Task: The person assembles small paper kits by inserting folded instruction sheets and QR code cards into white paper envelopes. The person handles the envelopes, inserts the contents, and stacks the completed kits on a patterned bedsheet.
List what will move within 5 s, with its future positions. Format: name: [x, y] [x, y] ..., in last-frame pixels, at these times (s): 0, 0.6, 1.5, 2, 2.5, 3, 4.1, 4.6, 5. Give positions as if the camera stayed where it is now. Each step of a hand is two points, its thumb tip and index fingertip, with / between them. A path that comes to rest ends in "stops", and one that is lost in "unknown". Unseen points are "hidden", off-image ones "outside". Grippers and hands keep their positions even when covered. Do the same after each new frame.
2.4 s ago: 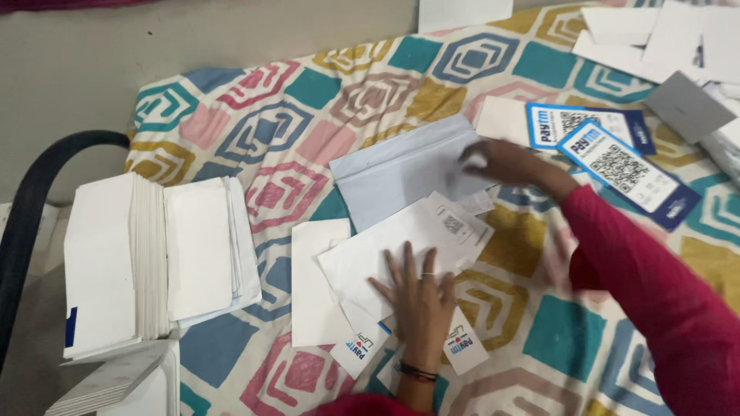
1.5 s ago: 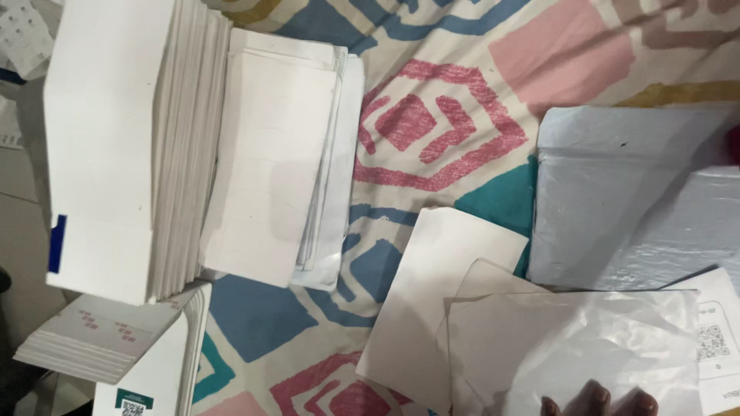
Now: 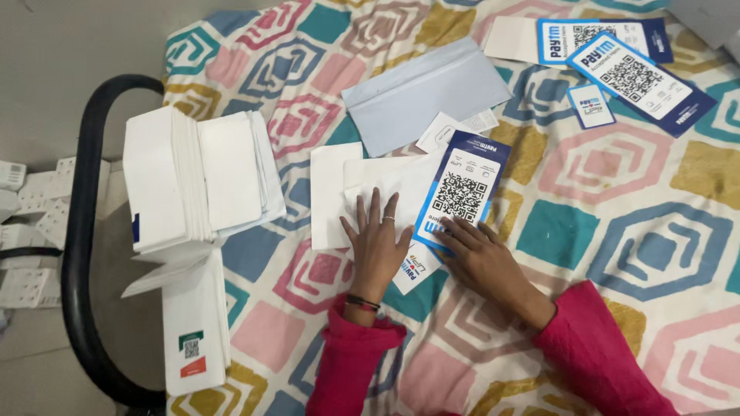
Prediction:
large creased white envelope: [399, 196] [372, 194] [436, 272] [435, 279] [440, 267] [440, 244] [369, 173] [349, 148] [298, 154]
large blue Paytm QR card: [462, 193] [440, 196] hidden hidden hidden hidden hidden hidden hidden
plain white envelope: hidden hidden [300, 97] [309, 104] [412, 161] hidden [379, 237] stops
stack of white envelopes: [239, 173] [239, 173] [239, 173] [239, 173] [239, 173] [239, 173] [239, 173] [270, 130] [250, 112]
left hand: [414, 232]/[397, 198] [372, 214]/[371, 204] [318, 197]/[309, 175] [341, 144]/[333, 117] [387, 209]/[405, 193] [357, 277]/[369, 259] [302, 183]/[295, 162] [296, 175]/[297, 154] [264, 164]/[262, 150]
right hand: [448, 264]/[439, 234] [451, 316]/[452, 279] [424, 293]/[418, 263] [423, 316]/[415, 289] [429, 324]/[413, 299] [457, 300]/[425, 292] [390, 213]/[390, 177] [370, 180]/[371, 143] [325, 164]/[319, 131]

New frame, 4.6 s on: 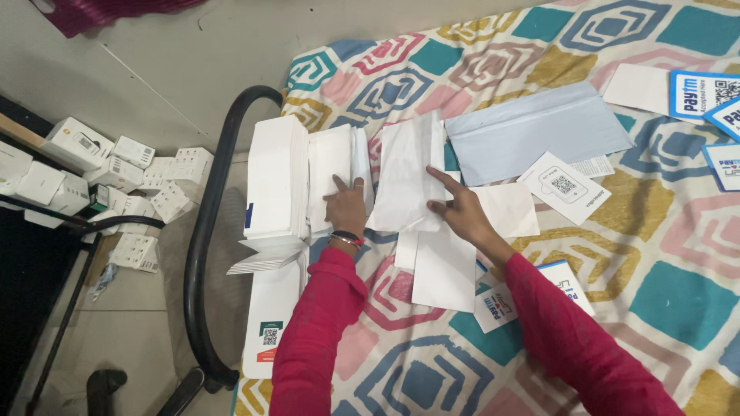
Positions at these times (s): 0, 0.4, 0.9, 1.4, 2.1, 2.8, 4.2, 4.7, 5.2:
large creased white envelope: [407, 173] [355, 180] [364, 171] hidden hidden hidden hidden hidden hidden
plain white envelope: [445, 263] [445, 263] [445, 263] [445, 263] [445, 263] [445, 263] [445, 263] [465, 259] [407, 272]
off-white paper envelope: [499, 211] [499, 211] [499, 211] [499, 211] [499, 211] [499, 211] [499, 211] [511, 213] [476, 230]
stack of white envelopes: [338, 176] [316, 155] [335, 177] [340, 179] [337, 187] [336, 183] [340, 192] stops
left hand: [354, 199]/[354, 179] [324, 192]/[321, 178] [353, 197]/[351, 176] [366, 200]/[358, 176] [361, 201]/[338, 180] [367, 208]/[319, 225] [406, 216]/[351, 199] [456, 248]/[426, 214] [387, 257]/[381, 237]
right hand: [430, 204]/[429, 167] [381, 188]/[374, 156] [364, 190]/[361, 158] [371, 143]/[369, 141] [397, 144]/[387, 142] [317, 124]/[337, 130] [443, 195]/[436, 182] [472, 258]/[489, 224] [472, 239]/[465, 193]

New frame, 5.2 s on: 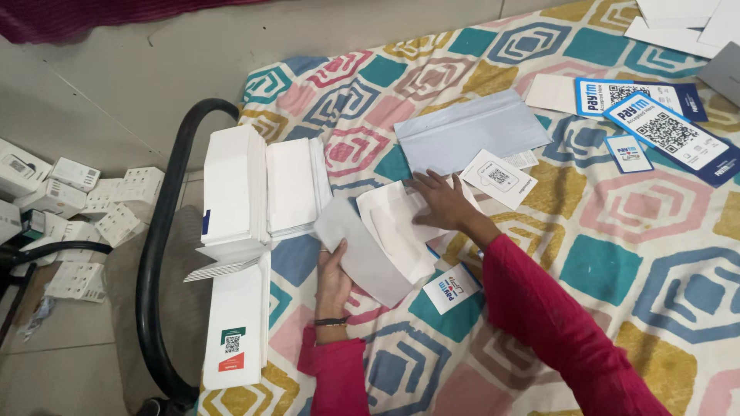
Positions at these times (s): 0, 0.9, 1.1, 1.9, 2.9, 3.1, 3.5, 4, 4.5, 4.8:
plain white envelope: [361, 252] [383, 248] [374, 246] [422, 215] [414, 208] [406, 202] [359, 186] [298, 178] [292, 176] [290, 178]
white paper envelope: [391, 231] [387, 209] [396, 231] hidden hidden hidden hidden hidden hidden hidden
left hand: [343, 242]/[338, 227] [367, 230]/[339, 216] [353, 228]/[348, 215] [402, 213]/[393, 198] [407, 210]/[381, 188] [392, 199]/[375, 184] [347, 200]/[307, 186] [330, 232]/[297, 223] [319, 230]/[284, 224] [320, 230]/[288, 227]
right hand: [418, 224]/[410, 185] [436, 215]/[440, 185] [440, 218]/[443, 187] [437, 213]/[434, 204] [427, 207]/[439, 184] [426, 205]/[435, 187] [381, 201]/[385, 185] [316, 184]/[329, 167] [297, 194]/[321, 175] [307, 202]/[320, 176]

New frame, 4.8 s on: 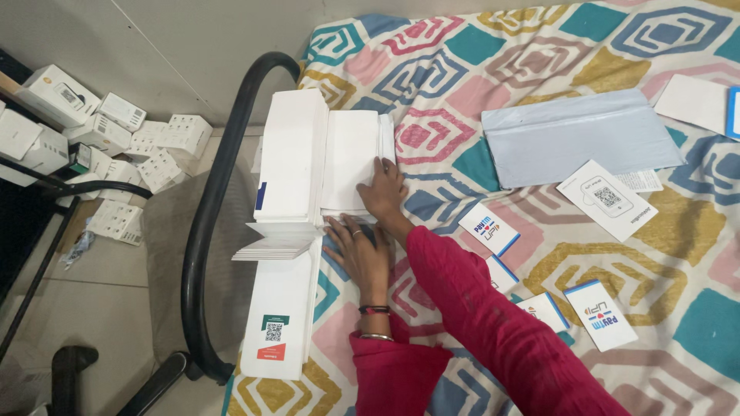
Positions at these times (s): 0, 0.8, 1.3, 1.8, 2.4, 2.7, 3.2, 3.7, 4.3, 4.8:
light blue envelope: [580, 138] [580, 138] [580, 138] [580, 138] [578, 136] [601, 128] [502, 255] [474, 247] [477, 217] [437, 182]
white QR code instruction sheet: [607, 199] [607, 199] [607, 199] [527, 258] [531, 281] [538, 283] hidden hidden [541, 268] [541, 268]
left hand: [378, 226]/[342, 216] [433, 242]/[404, 215] [530, 312]/[512, 267] [523, 286]/[497, 248] [523, 287]/[497, 248] [515, 278]/[491, 242] [485, 265]/[462, 229] [444, 254]/[456, 239] [395, 250]/[412, 231] [341, 242]/[366, 228]
right hand: [362, 188]/[379, 160] [498, 254]/[505, 220] [580, 253]/[585, 229] [569, 272]/[568, 230] [540, 179]/[529, 160] [584, 161]/[580, 154] [546, 307]/[565, 319] [539, 267]/[537, 236] [485, 271]/[492, 222] [440, 217]/[465, 165]

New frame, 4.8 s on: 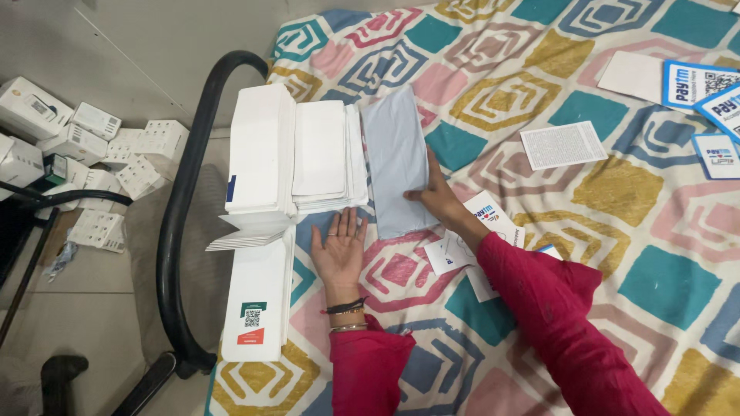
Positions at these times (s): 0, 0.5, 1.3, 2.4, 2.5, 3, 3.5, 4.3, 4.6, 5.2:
light blue envelope: [400, 162] [390, 163] [392, 166] hidden hidden [320, 209] stops
white QR code instruction sheet: [503, 237] [503, 237] [503, 237] [503, 237] [503, 237] [503, 237] [503, 237] [502, 243] [463, 220] [440, 211]
left hand: [313, 226]/[338, 212] [311, 213]/[337, 203] [333, 198]/[349, 199] [324, 176]/[329, 191] [326, 177]/[332, 190] [324, 187]/[335, 192] [329, 216]/[323, 205] [496, 280]/[482, 226] [447, 232]/[442, 222] [454, 243]/[457, 217]
right hand: [406, 196]/[426, 145] [395, 197]/[419, 150] [397, 204]/[420, 157] [336, 179]/[356, 142] [333, 178]/[348, 148] [364, 148]/[367, 140] [328, 151]/[348, 133] [543, 286]/[538, 242] [530, 280]/[526, 240] [503, 276]/[503, 246]

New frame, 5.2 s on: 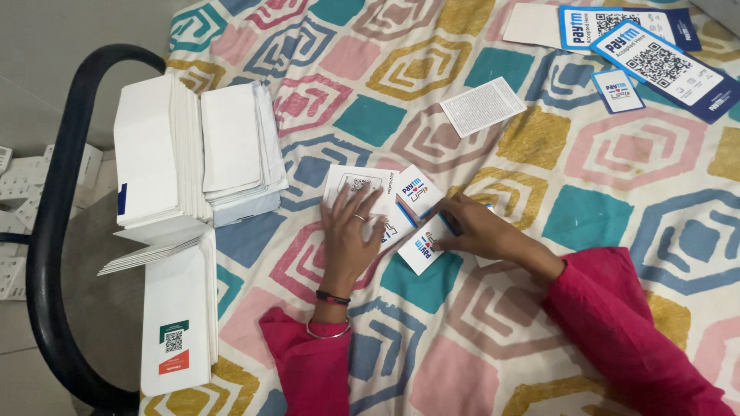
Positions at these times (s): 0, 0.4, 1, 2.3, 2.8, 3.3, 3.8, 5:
small Paytm UPI card: [417, 191] [417, 191] [417, 191] [417, 191] [417, 191] [415, 191] [436, 155] [395, 228]
small Paytm UPI card: [425, 245] [421, 215] [382, 231] [407, 221] [386, 222] [376, 219] [377, 221] [391, 234]
left hand: [384, 221]/[384, 194] [404, 220]/[401, 207] [392, 245]/[365, 218] [400, 242]/[376, 204] [375, 233]/[374, 214] [362, 231]/[362, 208] [362, 233]/[361, 208] [388, 240]/[381, 214]
right hand: [437, 245]/[434, 216] [451, 223]/[444, 196] [483, 231]/[481, 204] [416, 229]/[422, 201] [429, 207]/[446, 181] [418, 218]/[431, 185] [456, 176]/[461, 163] [392, 244]/[397, 201]

